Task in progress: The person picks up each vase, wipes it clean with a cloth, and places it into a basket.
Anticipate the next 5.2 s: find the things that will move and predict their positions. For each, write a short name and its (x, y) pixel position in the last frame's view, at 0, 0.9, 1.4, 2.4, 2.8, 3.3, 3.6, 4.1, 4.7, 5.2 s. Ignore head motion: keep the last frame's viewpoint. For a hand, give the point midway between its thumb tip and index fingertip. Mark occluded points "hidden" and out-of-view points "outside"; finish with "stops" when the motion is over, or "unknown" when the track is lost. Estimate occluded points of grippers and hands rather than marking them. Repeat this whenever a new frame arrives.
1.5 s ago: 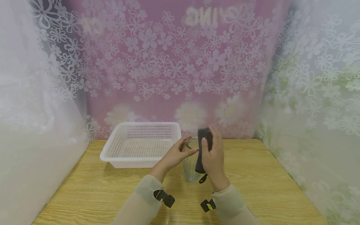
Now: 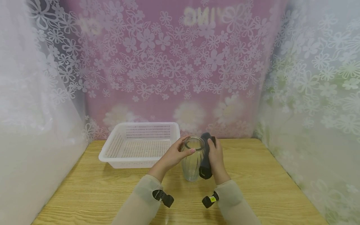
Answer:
dark grey and yellow cloth: (206, 156) (205, 166) (205, 167) (210, 156) (211, 150) (200, 150) (198, 150) (200, 150) (205, 151) (207, 156)
right hand: (214, 136) (213, 148) (211, 150) (219, 136) (219, 131) (208, 131) (206, 131) (208, 130) (213, 131) (216, 137)

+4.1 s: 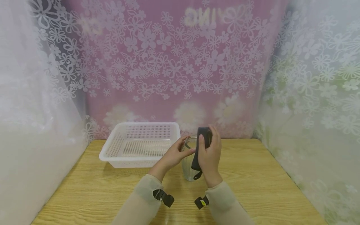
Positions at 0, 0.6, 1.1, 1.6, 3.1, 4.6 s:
dark grey and yellow cloth: (200, 149) (205, 151) (207, 156) (206, 162) (206, 168) (234, 157)
right hand: (209, 130) (213, 131) (216, 137) (215, 145) (213, 150) (235, 140)

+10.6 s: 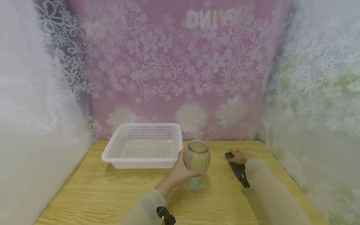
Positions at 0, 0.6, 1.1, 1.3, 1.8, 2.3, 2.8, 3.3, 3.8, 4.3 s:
clear ribbed glass vase: (196, 164) (194, 167) (190, 166) (184, 163) (166, 155) (148, 145) (136, 134) (132, 128) stops
left hand: (198, 158) (197, 160) (191, 159) (186, 157) (166, 150) (149, 140) (137, 130) (133, 125) (134, 122) (136, 124)
right hand: (233, 154) (230, 152) (223, 149) (215, 148) (201, 146) (188, 148) (181, 149) (173, 147) (169, 148) (166, 150)

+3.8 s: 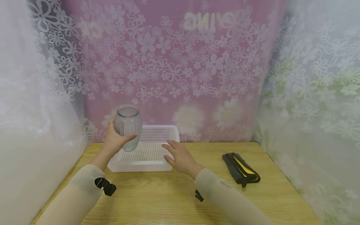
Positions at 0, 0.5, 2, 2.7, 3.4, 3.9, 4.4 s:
clear ribbed glass vase: (128, 128) (130, 129) (140, 141) (140, 148) stops
left hand: (131, 124) (133, 126) (145, 140) (147, 147) stops

